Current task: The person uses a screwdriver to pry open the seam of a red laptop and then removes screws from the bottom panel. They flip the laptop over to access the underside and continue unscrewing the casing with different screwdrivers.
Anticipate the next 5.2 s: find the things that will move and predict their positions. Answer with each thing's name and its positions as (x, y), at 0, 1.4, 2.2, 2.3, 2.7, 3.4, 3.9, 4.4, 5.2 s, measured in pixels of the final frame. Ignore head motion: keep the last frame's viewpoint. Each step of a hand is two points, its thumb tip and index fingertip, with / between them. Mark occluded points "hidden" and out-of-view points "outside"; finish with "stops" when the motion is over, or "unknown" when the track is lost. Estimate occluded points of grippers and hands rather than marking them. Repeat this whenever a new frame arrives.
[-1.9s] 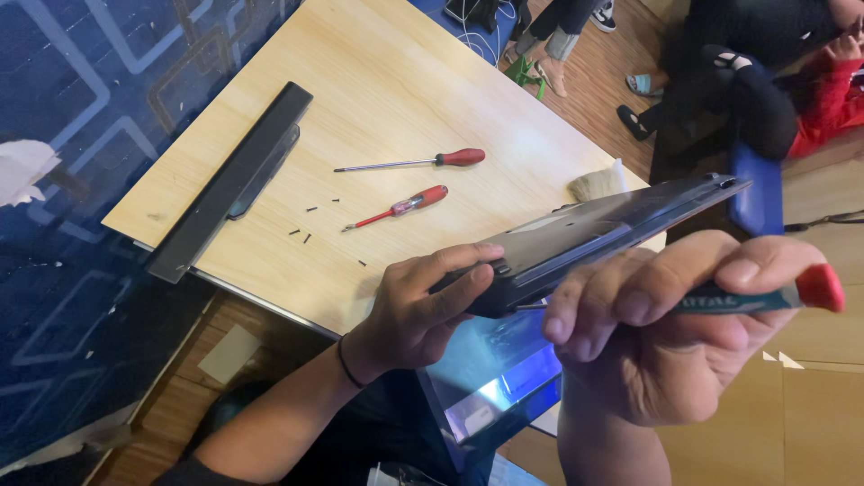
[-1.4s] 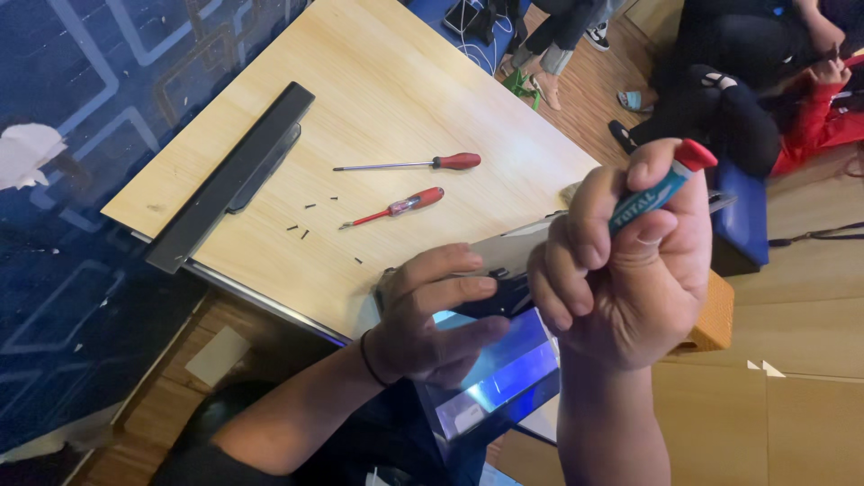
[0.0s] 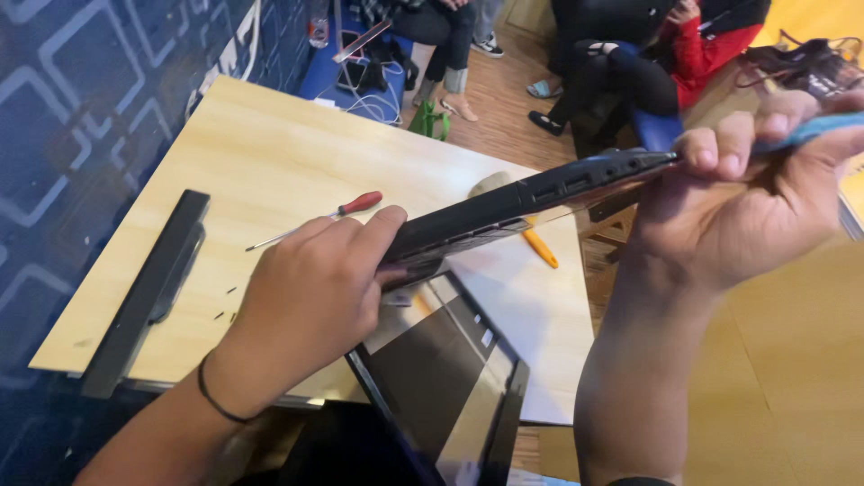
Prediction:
red laptop: (479, 257) (548, 257) (534, 254) (534, 254) (532, 252) (530, 262) stops
teal screwdriver with red cap: (803, 132) outside (821, 143) (824, 141) (769, 118) (767, 119) (834, 132) (852, 138) (819, 126)
left hand: (366, 273)/(395, 219) (504, 197)/(638, 206) (517, 183)/(582, 183) (517, 182)/(580, 186) (483, 181)/(604, 193) (499, 194)/(626, 218) (550, 196)/(640, 223) (554, 196)/(645, 227) (563, 209)/(651, 214)
right hand: (830, 133)/(794, 124) outside (859, 138)/(841, 110) (863, 136)/(814, 116) (810, 80)/(772, 91) (805, 75)/(784, 90) outside/(824, 106) outside/(843, 112) outside/(822, 95)

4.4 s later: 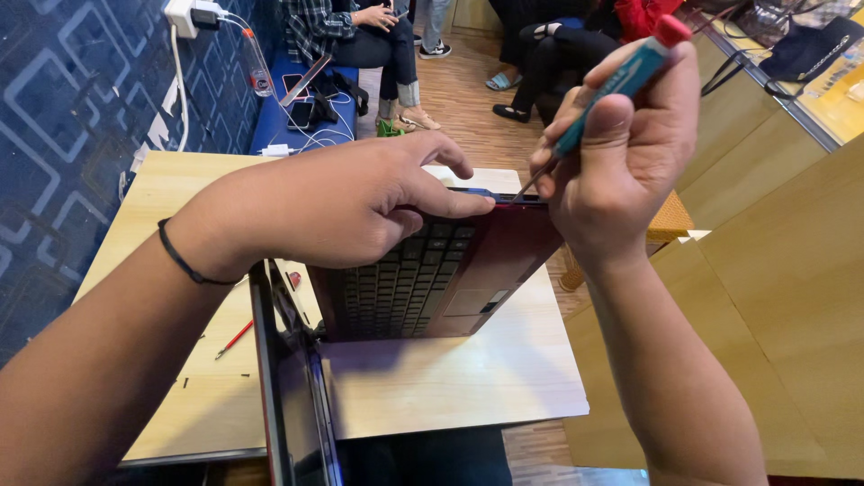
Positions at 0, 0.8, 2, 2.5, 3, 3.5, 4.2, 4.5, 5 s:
red laptop: (400, 281) (401, 282) (413, 283) (423, 283) (422, 289) (415, 281) (404, 284) stops
teal screwdriver with red cap: (597, 108) (575, 101) (666, 127) (702, 161) (665, 158) (662, 153) (687, 193) (644, 182) (618, 124)
left hand: (399, 212)/(497, 222) (414, 222)/(505, 207) (429, 225)/(527, 215) (432, 230)/(515, 214) (439, 247)/(547, 208) (452, 232)/(556, 214) (450, 226)/(550, 210) (446, 231)/(552, 205) (449, 207)/(535, 174)
right hand: (611, 91)/(602, 81) (582, 79)/(584, 68) (705, 96)/(683, 95) (748, 145)/(730, 136) (689, 139)/(671, 139) (687, 135)/(666, 134) (707, 202)/(706, 161) (649, 199)/(658, 155) (624, 93)/(632, 86)

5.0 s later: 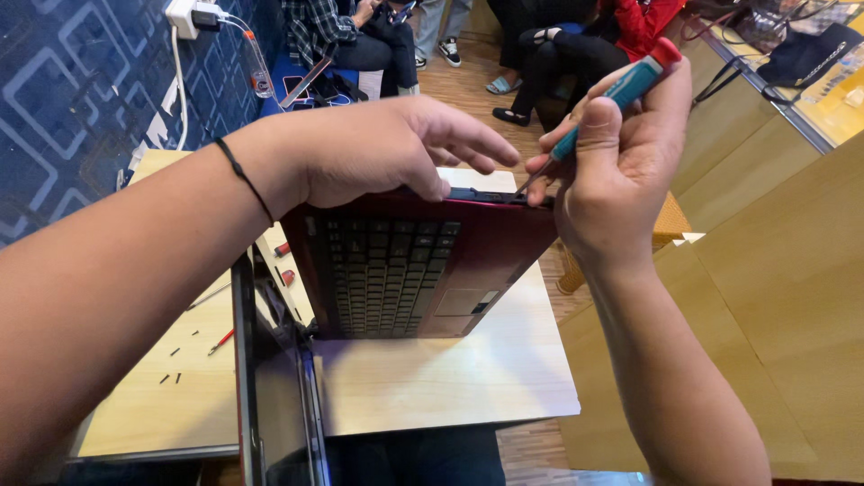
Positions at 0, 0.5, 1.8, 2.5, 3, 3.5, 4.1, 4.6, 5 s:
red laptop: (389, 274) (393, 284) (385, 277) (344, 273) (362, 252) (366, 244) (369, 261) (358, 260) (338, 269)
teal screwdriver with red cap: (594, 119) (584, 112) (574, 112) (613, 111) (531, 106) (510, 84) (486, 111) (480, 98) (309, 75)
left hand: (433, 200)/(517, 169) (440, 234)/(505, 218) (368, 204)/(392, 188) (220, 458)/(289, 431) (240, 200)/(283, 182) (247, 200)/(300, 183) (260, 219)/(318, 199) (259, 208)/(305, 174) (258, 205)/(305, 174)
right hand: (598, 87)/(609, 81) (579, 85)/(612, 37) (567, 85)/(592, 44) (621, 78)/(638, 72) (524, 94)/(563, 53) (491, 65)/(514, 63) (477, 75)/(486, 85) (468, 87)/(484, 77) (279, 66)/(313, 51)

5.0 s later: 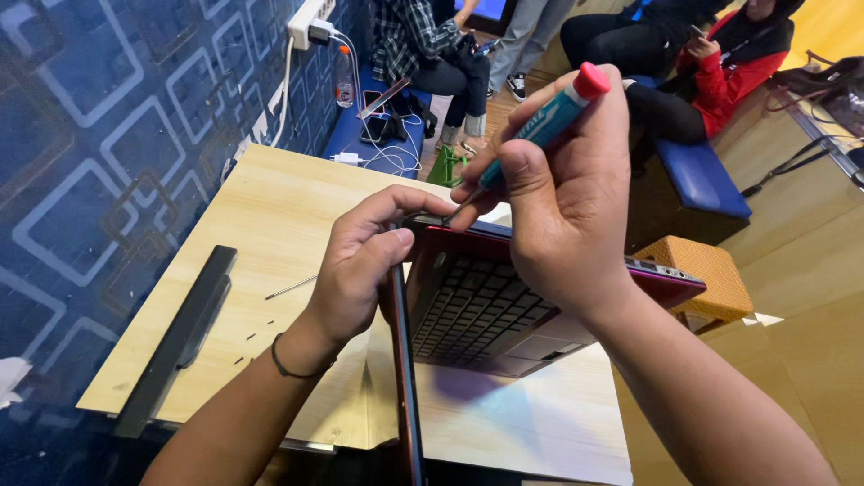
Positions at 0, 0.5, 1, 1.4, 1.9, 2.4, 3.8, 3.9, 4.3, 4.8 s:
red laptop: (466, 308) (463, 309) (472, 309) (474, 307) (483, 307) (495, 306) (520, 323) stops
teal screwdriver with red cap: (524, 143) (488, 133) (512, 140) (558, 162) (621, 180) (645, 182) (627, 175) (644, 189) (647, 197) (693, 211)
left hand: (408, 237)/(447, 211) (406, 232)/(427, 218) (399, 235)/(435, 241) (401, 238)/(434, 245) (400, 243)/(433, 242) (405, 243)/(435, 242) (485, 281)/(515, 263) (483, 278)/(513, 266) (515, 283)/(516, 290) (507, 287)/(538, 280)
right hand: (508, 135)/(526, 120) (477, 95)/(487, 96) (504, 118)/(516, 108) (545, 147)/(562, 134) (608, 168)/(626, 158) (640, 166)/(652, 154) (629, 152)/(631, 149) (650, 191)/(649, 156) (634, 197)/(647, 167) (668, 226)/(685, 198)

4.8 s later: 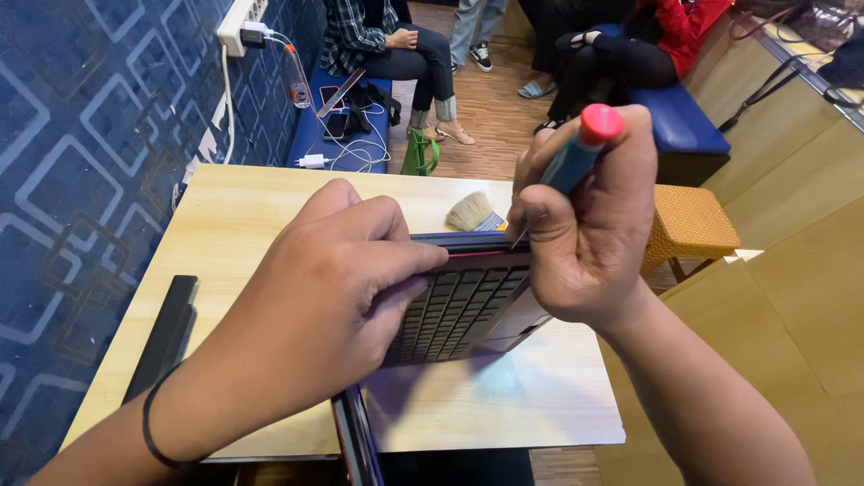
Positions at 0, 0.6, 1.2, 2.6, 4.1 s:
red laptop: (439, 311) (442, 309) (444, 308) (457, 312) (442, 330)
teal screwdriver with red cap: (564, 173) (621, 168) (619, 158) (627, 152) (512, 386)
left hand: (422, 277)/(452, 265) (423, 284)/(447, 259) (418, 284)/(445, 260) (423, 300)/(452, 273) (412, 297)/(456, 291)
right hand: (534, 194)/(563, 159) (616, 173)/(624, 137) (614, 147)/(638, 85) (631, 127)/(633, 119) (571, 239)/(566, 245)

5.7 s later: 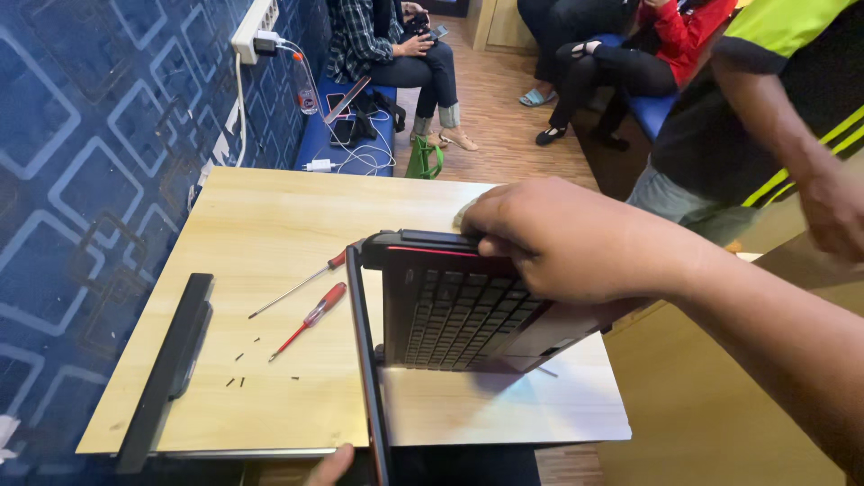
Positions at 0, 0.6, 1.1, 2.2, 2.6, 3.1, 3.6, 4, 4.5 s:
red laptop: (452, 317) (435, 315) (444, 308) (406, 316) (421, 307) (391, 308) (404, 309) (404, 311) (433, 313)
teal screwdriver with red cap: (543, 370) (543, 370) (543, 370) (543, 370) (543, 370) (540, 387) (535, 412) hidden hidden
right hand: (497, 252)/(498, 261) (497, 216)/(475, 230) (506, 197)/(490, 205) (518, 345)/(509, 336) (525, 347)/(513, 338) (510, 348)/(506, 334) (512, 346)/(508, 340) (517, 340)/(510, 332) (553, 339)/(547, 329)

